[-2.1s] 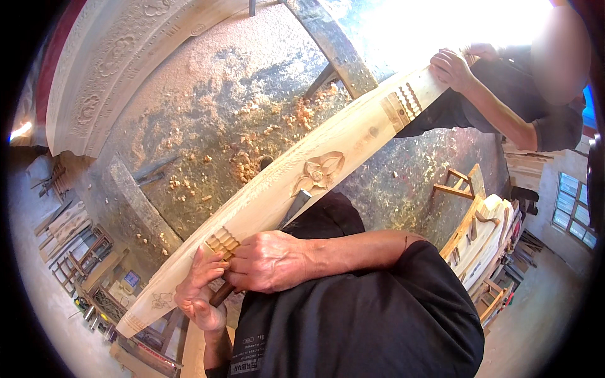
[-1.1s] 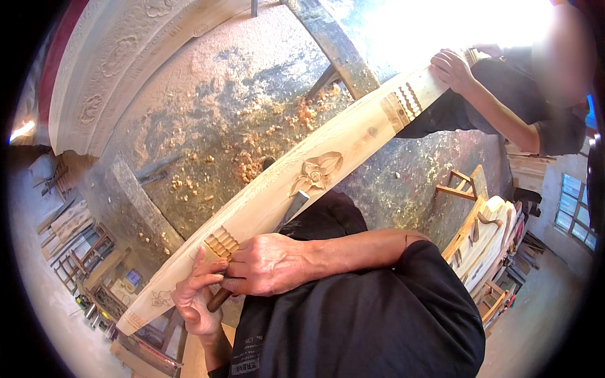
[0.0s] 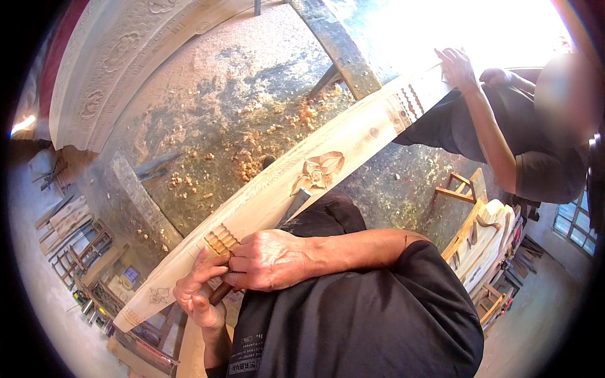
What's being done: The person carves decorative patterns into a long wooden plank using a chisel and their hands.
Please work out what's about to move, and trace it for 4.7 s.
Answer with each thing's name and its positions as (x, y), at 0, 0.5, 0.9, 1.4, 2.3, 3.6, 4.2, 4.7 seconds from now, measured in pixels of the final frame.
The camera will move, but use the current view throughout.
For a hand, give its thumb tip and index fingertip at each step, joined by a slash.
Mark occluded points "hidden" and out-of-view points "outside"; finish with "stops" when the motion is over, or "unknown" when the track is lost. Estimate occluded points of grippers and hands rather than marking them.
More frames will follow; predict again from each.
wood-handled steel chisel: (258, 247) (261, 245) (261, 244) (265, 245) (243, 248) (245, 245) (246, 242) (245, 239)
left hand: (197, 298)/(222, 267) (200, 290)/(223, 266) (195, 285)/(223, 268) (185, 295)/(222, 263) (171, 302)/(205, 265) (165, 277)/(204, 267) (159, 274)/(199, 264) (155, 264)/(193, 261)
right hand: (247, 283)/(243, 276) (249, 282)/(245, 275) (250, 281)/(247, 273) (252, 277)/(234, 268) (231, 283)/(223, 274) (233, 281)/(226, 273) (233, 278)/(225, 268) (229, 273)/(214, 263)

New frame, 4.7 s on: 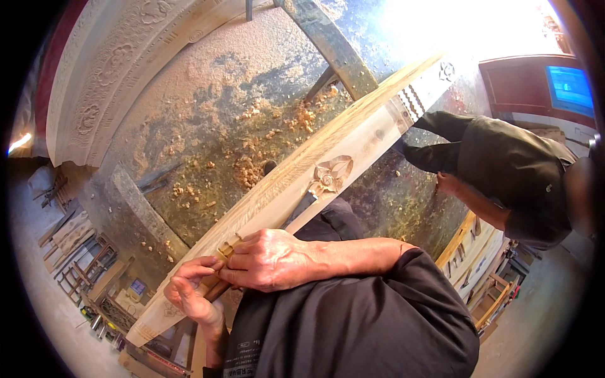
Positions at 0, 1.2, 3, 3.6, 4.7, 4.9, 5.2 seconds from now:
left hand: (170, 278)/(208, 272) (166, 270)/(208, 272) (167, 285)/(216, 252) (175, 270)/(216, 254) (123, 258)/(194, 244) (142, 287)/(206, 254) (196, 311)/(220, 261)
right hand: (245, 281)/(230, 273) (251, 272)/(230, 261) (237, 282)/(219, 270) (239, 278)/(222, 267) (243, 287)/(223, 273) (246, 290)/(228, 276) (247, 290)/(241, 279)

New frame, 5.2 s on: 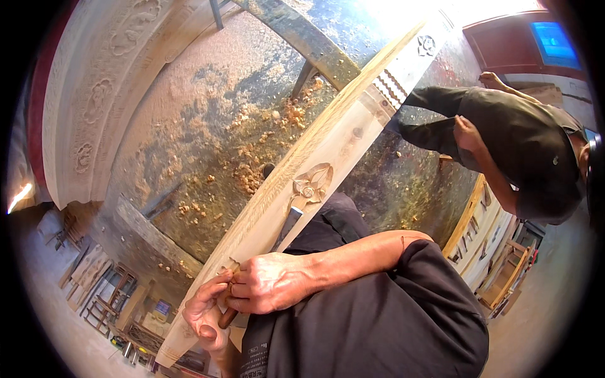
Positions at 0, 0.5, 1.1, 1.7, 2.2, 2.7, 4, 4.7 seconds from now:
wood-handled steel chisel: (260, 266) (264, 266) (264, 263) (265, 262) (275, 268) (260, 264) (255, 257) (253, 255)
left hand: (204, 334)/(222, 283) (208, 333)/(227, 285) (174, 314)/(223, 287) (168, 298)/(220, 291) (195, 335)/(237, 290) (196, 338)/(223, 282) (136, 294)/(208, 285) (135, 282)/(207, 277)
right hand: (252, 306)/(245, 297) (256, 304)/(246, 296) (255, 301)/(236, 293) (255, 304)/(239, 295) (264, 304)/(247, 298) (252, 299)/(236, 291) (244, 291)/(222, 282) (244, 287)/(220, 280)

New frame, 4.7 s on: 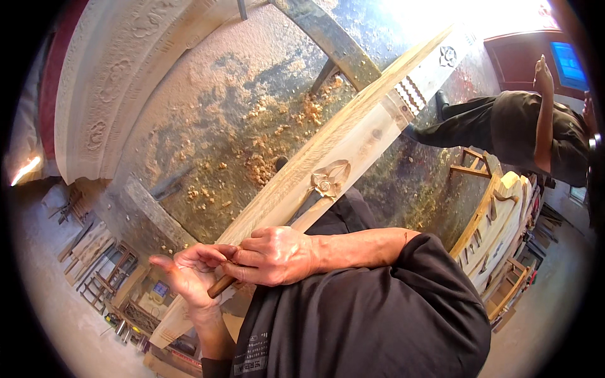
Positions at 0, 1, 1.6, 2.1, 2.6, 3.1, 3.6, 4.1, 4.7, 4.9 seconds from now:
wood-handled steel chisel: (264, 243) (296, 268) (254, 239) (252, 229) (269, 261) (326, 275) (356, 289) (342, 267) (336, 264) (335, 264)
left hand: (143, 259)/(216, 260) (226, 259)/(230, 239) (141, 266)/(199, 236) (140, 248)/(203, 224) (105, 238)/(183, 216) (272, 249)/(260, 233) (337, 253)/(345, 234) (322, 238)/(338, 230) (324, 234)/(340, 224) (325, 232)/(339, 222)
right hand: (252, 274)/(229, 265) (277, 294)/(255, 288) (234, 269)/(210, 257) (228, 256)/(205, 241) (243, 281)/(214, 272) (295, 284)/(294, 267) (342, 324)/(340, 296) (334, 290)/(347, 269) (331, 281)/(342, 263) (332, 279)/(342, 262)

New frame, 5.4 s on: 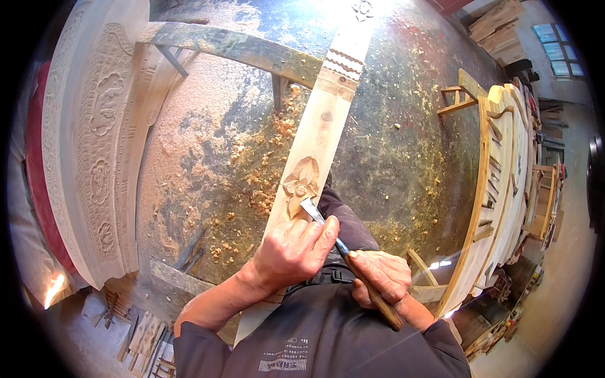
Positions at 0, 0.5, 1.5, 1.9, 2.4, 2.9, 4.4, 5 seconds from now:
wood-handled steel chisel: (350, 261) (349, 259) (351, 261) (353, 265) (358, 255) (362, 249) (368, 270) (201, 199)
left hand: (324, 236)/(335, 219) (322, 238)/(331, 222) (326, 235)/(330, 218) (318, 247)/(334, 232) (319, 239)/(340, 218) (320, 233)/(339, 211) (296, 282)/(289, 275) (201, 277)/(211, 208)
right hand: (355, 274)/(354, 254) (355, 271)/(352, 254) (358, 273)/(352, 253) (355, 291)/(357, 264) (365, 272)/(361, 247) (367, 261)/(359, 241) (380, 276)/(378, 258) (172, 212)/(167, 178)

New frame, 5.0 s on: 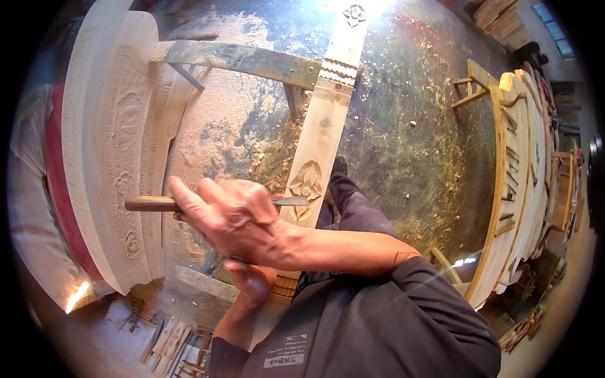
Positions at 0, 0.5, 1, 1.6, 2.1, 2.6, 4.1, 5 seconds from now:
wood-handled steel chisel: (217, 202) (219, 191) (224, 191) (223, 191) (224, 191) (226, 192) (224, 191) (220, 195)
left hand: (218, 269)/(229, 211) (252, 238)/(260, 191) (242, 234)/(258, 196) (253, 228)/(249, 185) (261, 224)/(249, 186) (270, 225)/(247, 186) (252, 224)/(253, 189) (247, 223)/(243, 189)
right hand: (193, 214)/(187, 185) (191, 198)/(187, 183) (192, 199)/(190, 186) (193, 197)/(178, 168) (194, 194)/(188, 179) (197, 196)/(185, 175) (197, 196)/(186, 177) (192, 202)/(181, 183)

